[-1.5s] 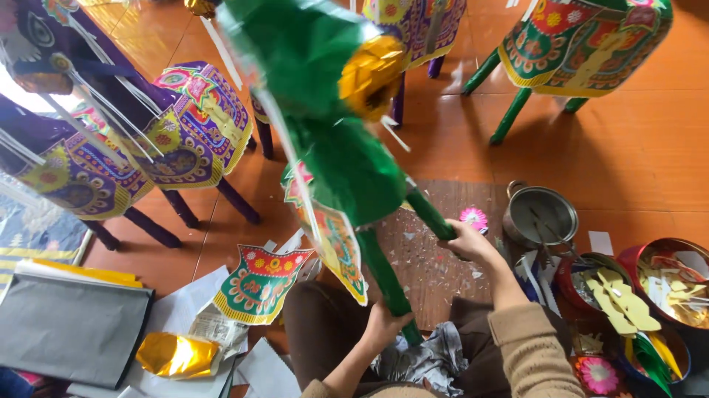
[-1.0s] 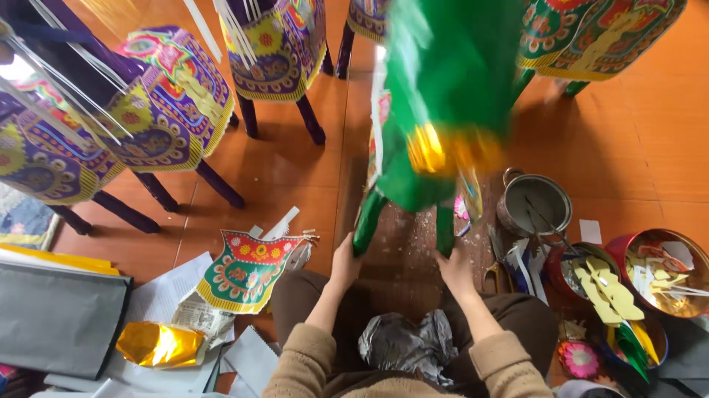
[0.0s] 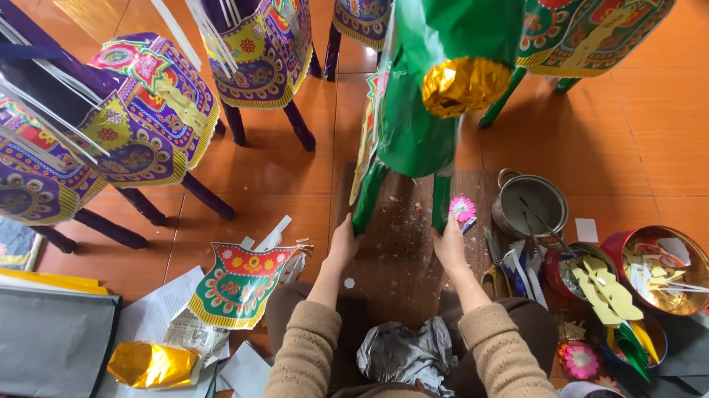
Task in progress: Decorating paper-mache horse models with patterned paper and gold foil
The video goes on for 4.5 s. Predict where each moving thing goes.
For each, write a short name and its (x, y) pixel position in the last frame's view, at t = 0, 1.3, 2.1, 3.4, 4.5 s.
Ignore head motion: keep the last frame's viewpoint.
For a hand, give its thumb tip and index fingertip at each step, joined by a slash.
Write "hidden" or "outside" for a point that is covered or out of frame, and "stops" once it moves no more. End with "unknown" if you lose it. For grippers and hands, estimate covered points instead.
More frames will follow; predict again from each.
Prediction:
green paper horse with gold foil muzzle: (427, 105) (413, 140) stops
red and green patterned paper panel: (240, 284) (231, 274) (405, 302) (407, 285) (396, 276)
left hand: (363, 235)/(350, 214) (291, 275)/(274, 271) (377, 309)/(389, 302) (363, 300)/(352, 267) (360, 290)/(348, 275)
right hand: (431, 228)/(440, 214) (492, 281)/(496, 282) (441, 280)/(441, 279) (528, 276)/(519, 266) (401, 292)/(392, 290)

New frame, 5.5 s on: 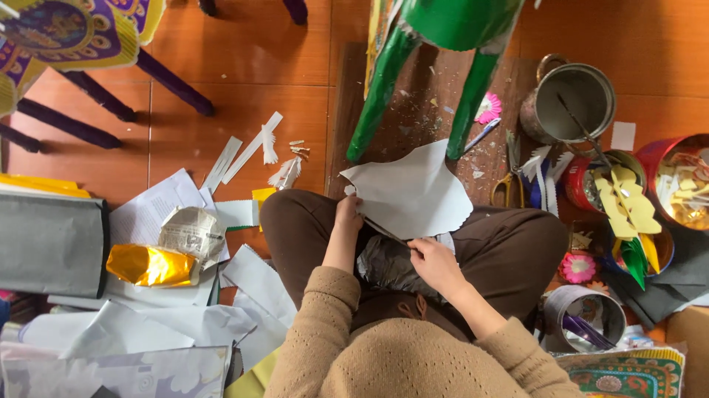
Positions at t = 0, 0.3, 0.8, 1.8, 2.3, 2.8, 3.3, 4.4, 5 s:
red and green patterned paper panel: (410, 193) (405, 197) (400, 196) (403, 197) (411, 198) (434, 204) (430, 211) (445, 84) (445, 75)
thin dark glue stick: (385, 231) (434, 199) (432, 173) (496, 186) (570, 119) (583, 132) stops
left hand: (363, 196)/(357, 190) (366, 209)/(358, 189) (366, 208)/(358, 187) (365, 207)/(358, 188) (374, 198)/(368, 186) (415, 214)/(401, 183) (388, 160)/(393, 148) outside/(377, 6) outside
right hand: (413, 250)/(407, 246) (455, 217)/(451, 213) (452, 187)/(446, 179) (522, 187)/(519, 186) (556, 139)/(559, 139) (392, 162)/(397, 162) (470, 226)/(461, 222) outside outside

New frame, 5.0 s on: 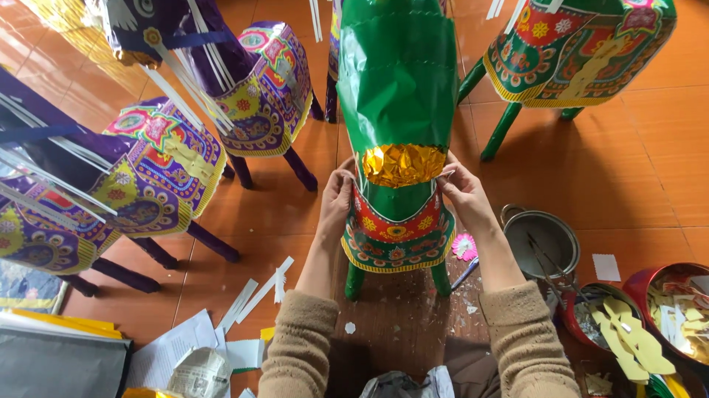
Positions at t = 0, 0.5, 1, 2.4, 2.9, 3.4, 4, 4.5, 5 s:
green paper horse with gold foil muzzle: (399, 177) (387, 178) (401, 210) (390, 243) (385, 229) (365, 207) (362, 206) stops
red and green patterned paper panel: (399, 235) (393, 245) (388, 278) (383, 296) (387, 286) (387, 286) (380, 288) (381, 281) (381, 281)
left hand: (351, 173)/(355, 178) (344, 185)/(347, 185) (348, 210)/(353, 212) (347, 231)/(319, 206) (340, 265)/(314, 235) (393, 334)/(399, 330) (438, 298)/(437, 274) (449, 367)/(442, 346) (405, 357)/(406, 345)
right hand: (431, 176)/(436, 173) (424, 190)/(427, 186) (440, 217)/(441, 200) (405, 229)/(450, 190) (449, 258)/(482, 214) (436, 275)/(441, 260) (434, 286)/(433, 265) (457, 264)/(471, 245) (473, 237)/(481, 224)

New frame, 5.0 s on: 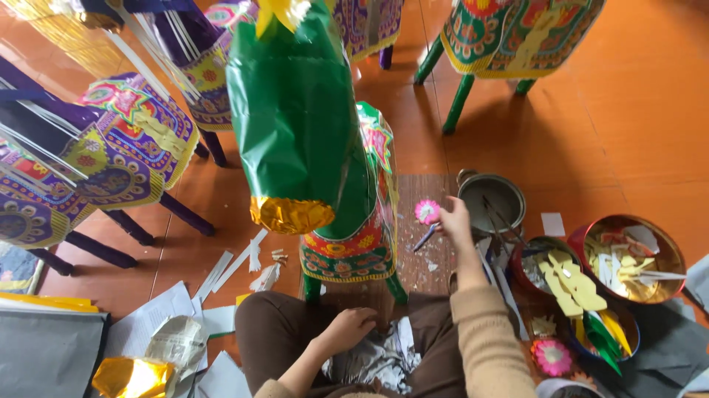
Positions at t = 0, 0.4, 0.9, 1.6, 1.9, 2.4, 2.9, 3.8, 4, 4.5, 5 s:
green paper horse with gold foil muzzle: (327, 188) (336, 185) (339, 193) (345, 188) (364, 192) (378, 181) (387, 180) (385, 180) (385, 181) (397, 179) (395, 177)
left hand: (374, 322)/(377, 313) (393, 298)/(388, 309) (385, 310)/(389, 304) (376, 307)/(379, 297) (385, 289)/(383, 275) (382, 278)/(377, 264) (334, 304)/(334, 300) (313, 242)/(322, 222) (310, 242)/(317, 220) (319, 245)/(326, 225) (305, 245)/(301, 231)
right hand: (437, 208)/(446, 197) (393, 191)/(388, 162) (407, 183)/(400, 157) (418, 203)/(404, 188) (394, 231)/(403, 207) (356, 242)/(385, 194) (388, 271)/(410, 249) (326, 307)/(333, 284) (300, 307)/(297, 282) (303, 289)/(298, 264) (335, 280)/(345, 270)

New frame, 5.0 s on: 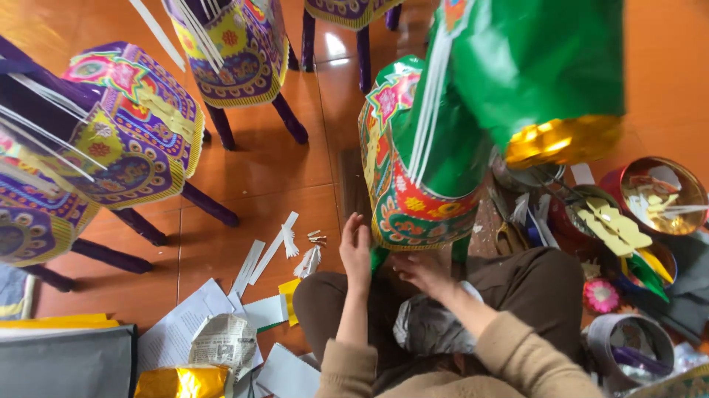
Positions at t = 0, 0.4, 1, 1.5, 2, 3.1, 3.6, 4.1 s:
green paper horse with gold foil muzzle: (454, 144) (446, 138) (440, 142) (429, 141) (402, 145) (393, 149) (399, 148) (407, 142)
red and green patterned paper panel: (421, 216) (429, 216) (447, 203) stops
left hand: (365, 227)/(356, 213) (430, 231)/(384, 207) (391, 261)/(363, 240) (379, 259)/(370, 245) (377, 258)/(368, 237) (374, 257)/(364, 236) (376, 255)/(363, 232) (371, 257)/(362, 254)
right hand: (393, 260)/(396, 249) (393, 252)/(390, 239) (450, 275)/(450, 278) (460, 246)/(457, 218) (512, 172)/(511, 159) (450, 149)/(446, 147) (497, 147)/(505, 138) (457, 81)/(448, 80)

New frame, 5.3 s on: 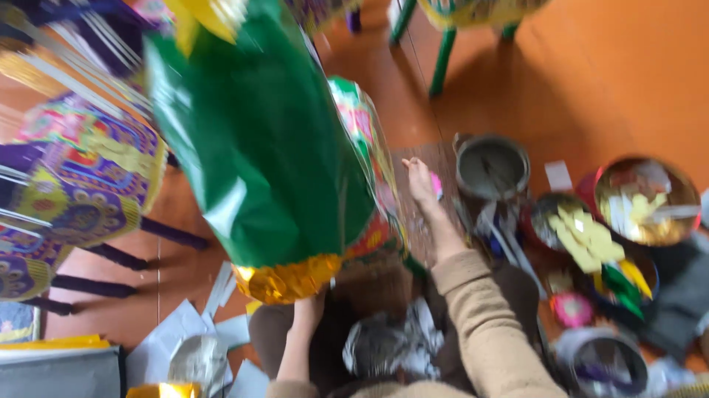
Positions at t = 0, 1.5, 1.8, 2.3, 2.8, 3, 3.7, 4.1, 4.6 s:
green paper horse with gold foil muzzle: (316, 188) (351, 169) (351, 169) (351, 169) (351, 169) (351, 169) (350, 165) (347, 171) (346, 174)
thin dark glue stick: hidden (498, 175) (503, 181) (488, 197) (499, 186) (528, 158) (461, 20) (548, 66) (466, 128)
left hand: (328, 282)/(317, 283) (306, 268)/(286, 247) (273, 288)/(252, 260) (360, 157)/(224, 121) (319, 218)/(258, 170) (283, 277)/(232, 226) outside (330, 15)/(287, 63) (327, 86)/(275, 38)
right hand: (410, 161)/(404, 158) (502, 192)/(501, 189) (517, 195)/(512, 200) (504, 220)/(499, 216) (505, 209)/(501, 198) (525, 188)/(521, 191) (575, 44)/(534, 15) (617, 63)/(580, 54) (519, 174)/(500, 148)

